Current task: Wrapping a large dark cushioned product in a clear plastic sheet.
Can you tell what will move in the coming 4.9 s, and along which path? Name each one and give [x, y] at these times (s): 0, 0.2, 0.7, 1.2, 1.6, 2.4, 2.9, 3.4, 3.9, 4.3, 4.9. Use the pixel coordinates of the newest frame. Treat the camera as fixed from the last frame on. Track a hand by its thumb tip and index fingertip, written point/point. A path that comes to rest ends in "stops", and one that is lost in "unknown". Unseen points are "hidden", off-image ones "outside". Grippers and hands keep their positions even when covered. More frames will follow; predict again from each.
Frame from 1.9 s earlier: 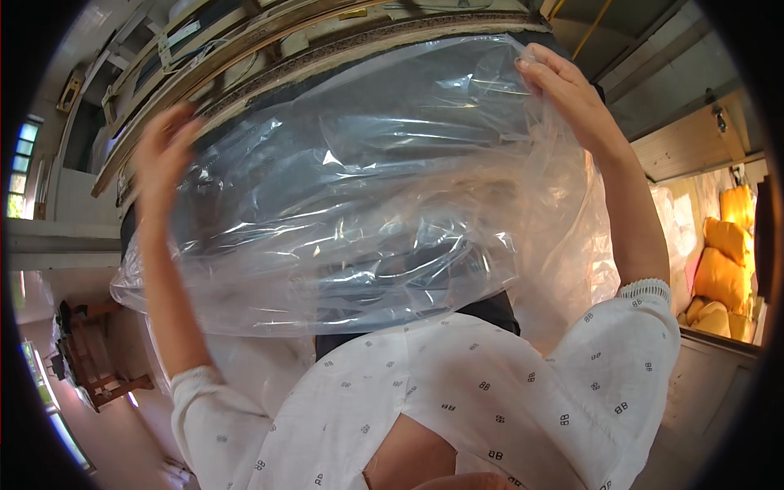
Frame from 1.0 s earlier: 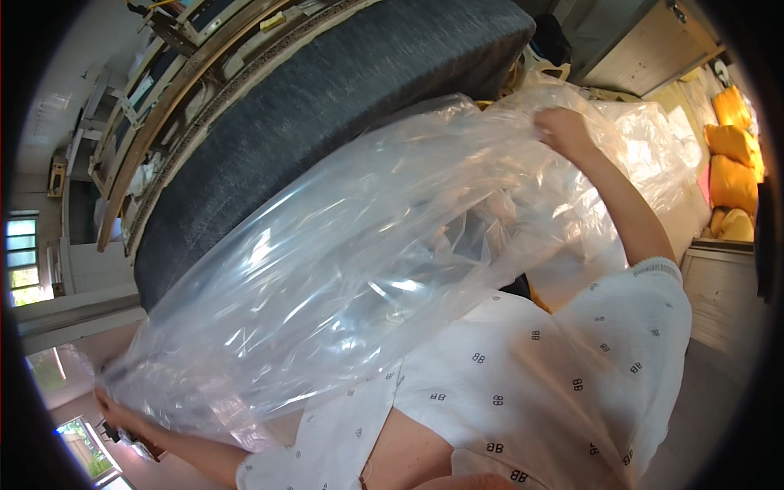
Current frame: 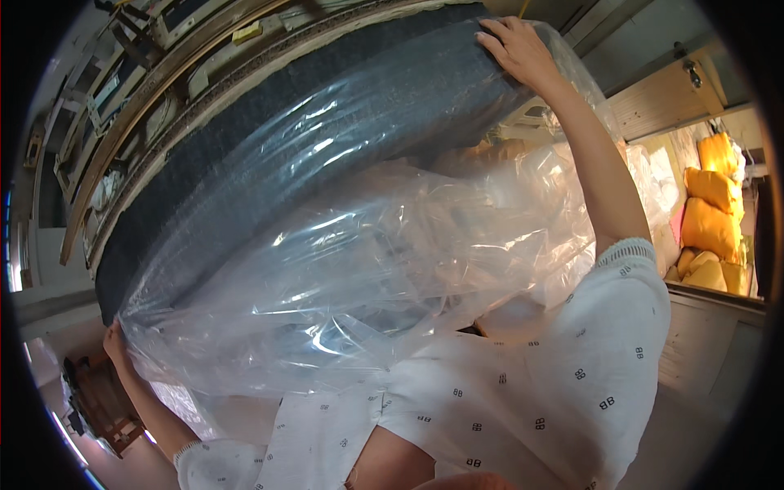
clear plastic sheet: [361, 233] [313, 253] [310, 254] [333, 285] [353, 228] [303, 248] [311, 268] [307, 259] [293, 217] [288, 213] [281, 205]
left hand: [113, 321]/[118, 325] [113, 273]/[119, 271] [102, 254]/[105, 256] [104, 246]/[103, 248] [113, 285]/[114, 284] [95, 338]/[93, 328] [107, 383]/[103, 371] [119, 383]/[118, 374] [100, 245]/[101, 243] [95, 241]/[97, 243] [90, 252]/[94, 251]
right hand: [485, 40]/[488, 27] [509, 25]/[504, 30] [365, 359]/[344, 344] [615, 175]/[604, 164] [490, 244]/[496, 257] [380, 153]/[374, 110] [409, 73]/[413, 68] [404, 37]/[403, 32] outside/[437, 0] outside outside

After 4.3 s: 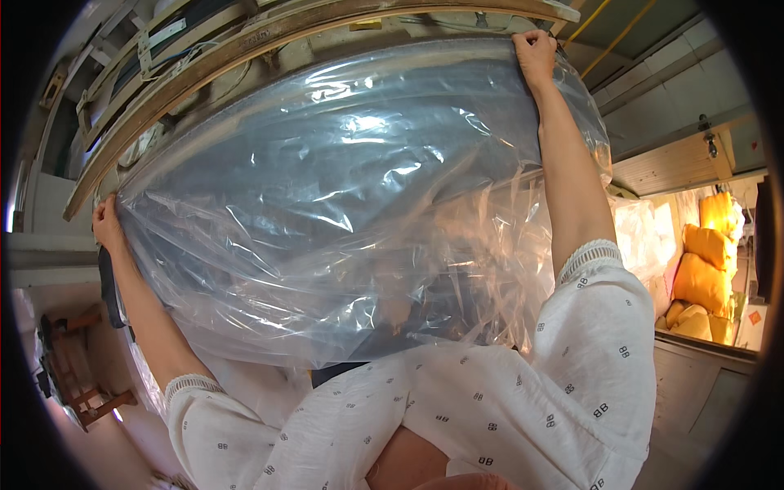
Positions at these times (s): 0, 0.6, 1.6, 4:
clear plastic sheet: [355, 214] [354, 205] [357, 281] [336, 236]
left hand: [108, 197]/[109, 200] [100, 208]/[104, 208] [113, 410]/[105, 409] [103, 238]/[104, 239]
right hand: [514, 37]/[522, 37] [540, 31]/[545, 38] [447, 165]/[445, 157] [412, 48]/[405, 47]

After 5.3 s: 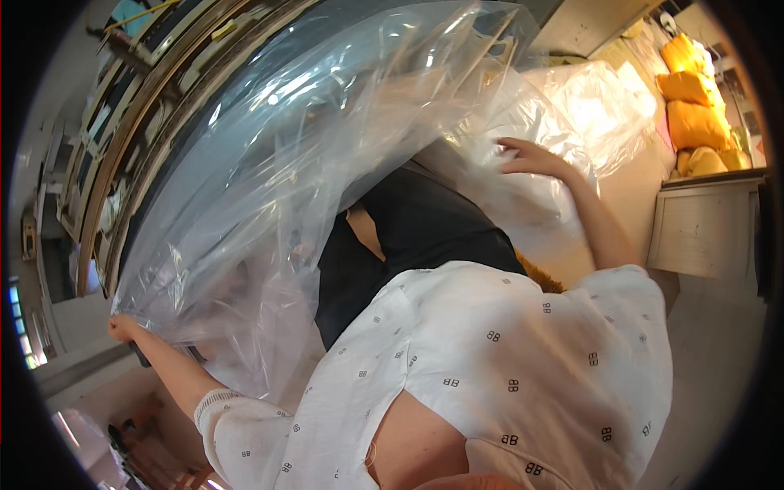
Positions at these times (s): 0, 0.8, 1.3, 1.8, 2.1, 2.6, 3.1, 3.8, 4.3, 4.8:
clear plastic sheet: [318, 159] [343, 150] [334, 173] [324, 212] [313, 223] [283, 237] [330, 216] [263, 216] [210, 219] [182, 305]
left hand: [113, 323]/[114, 321] [124, 403]/[126, 407] [146, 413]/[149, 416] [155, 441]/[154, 439] [175, 470]/[173, 466] [166, 447]/[165, 444] [127, 389]/[129, 386] [126, 393]/[123, 390] [85, 238]/[81, 231] [109, 303]/[101, 298]
right hand: [505, 157]/[502, 139] outside/[493, 1] [417, 10]/outside [376, 41]/[355, 23] [336, 78]/[326, 67] [311, 20]/[315, 19] [378, 28]/[381, 26] outside [209, 43]/[199, 47] [115, 271]/[107, 254]

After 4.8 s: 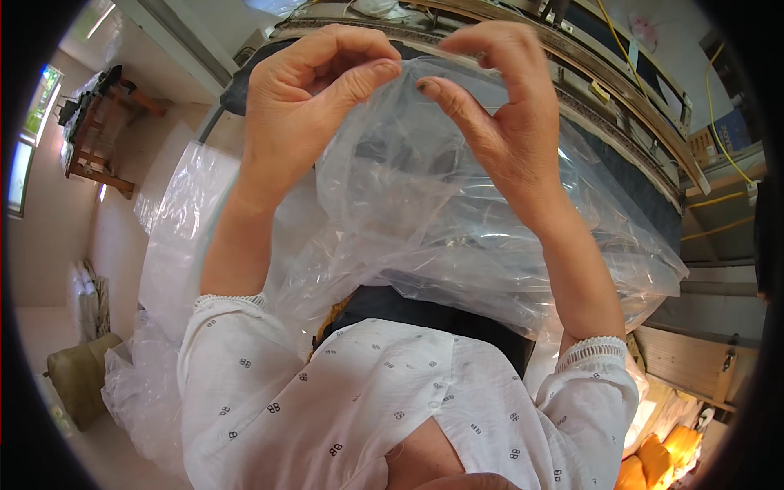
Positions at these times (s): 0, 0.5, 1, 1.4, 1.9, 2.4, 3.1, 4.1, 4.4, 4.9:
clear plastic sheet: [447, 208] [415, 204] [406, 202] [463, 197] [497, 218] [506, 216] [519, 192] [470, 174] [464, 170] [458, 162]
left hand: [387, 70]/[389, 55] [351, 83]/[350, 69] [353, 94]/[354, 71] [300, 37]/[300, 34] [262, 53]/[258, 51] [197, 76]/[199, 77] [220, 30]/[225, 27] [304, 22]/[306, 23] [282, 30]/[287, 28] [308, 17]/[319, 23]
right hand: [441, 81]/[466, 68] [406, 122]/[388, 96] [397, 120]/[376, 92] [531, 149]/[530, 142] [650, 220]/[650, 218] [638, 183]/[640, 186] [719, 178]/[720, 176] [683, 195]/[685, 205] [692, 198]/[688, 200] [670, 199]/[675, 206]

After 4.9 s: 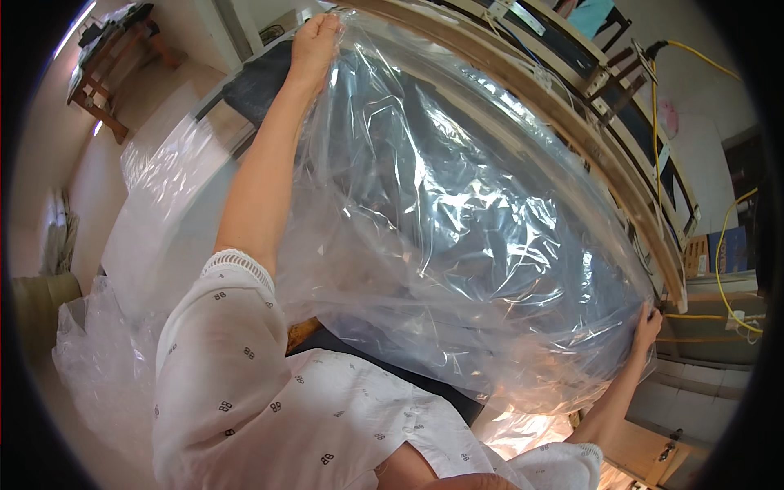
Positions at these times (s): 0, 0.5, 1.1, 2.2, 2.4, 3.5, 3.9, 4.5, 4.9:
clear plastic sheet: [453, 227] [439, 242] [418, 244] [524, 327] [521, 319] [460, 333] [467, 323] [463, 251] [463, 258]
left hand: [344, 22]/[354, 32] [296, 81]/[310, 84] [295, 97]/[304, 85] [449, 150]/[444, 146] [454, 158]/[449, 156] [222, 182]/[214, 177] [223, 170]/[225, 163] [396, 43]/[393, 41] [401, 45]/[384, 46]
right hand: [648, 303]/[650, 309] [644, 339]/[650, 342] [644, 346]/[657, 347] [613, 355]/[628, 351] [629, 342]/[639, 336] [592, 288]/[605, 272] [634, 275]/[634, 271] [641, 265]/[639, 267] [642, 269]/[648, 281]

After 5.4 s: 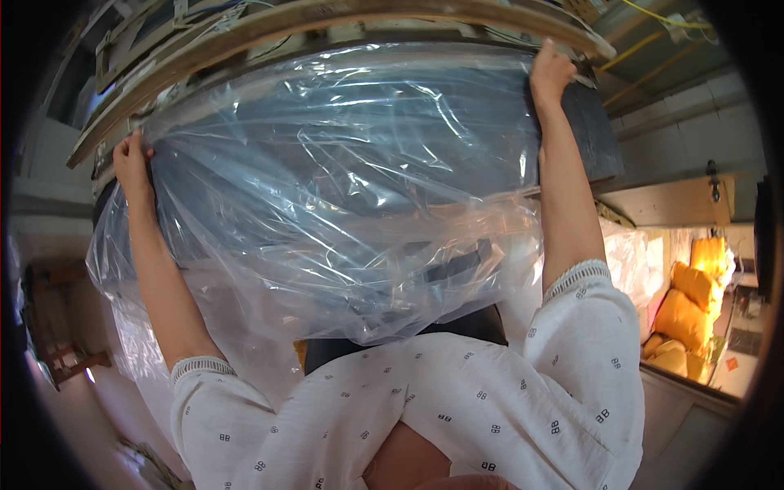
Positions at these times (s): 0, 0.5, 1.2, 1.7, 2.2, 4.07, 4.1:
clear plastic sheet: [343, 202] [362, 214] [300, 267] [366, 372] [296, 176] [434, 163] [434, 162]
left hand: [138, 130]/[137, 135] [156, 188]/[136, 164] [85, 339]/[78, 322] [580, 365]/[589, 296] unknown
right hand: [538, 43]/[542, 58] [533, 78]/[531, 81] [553, 210]/[536, 195] [559, 310]/[557, 305] [533, 264]/[538, 259] [531, 253]/[533, 263] [532, 256]/[533, 264]

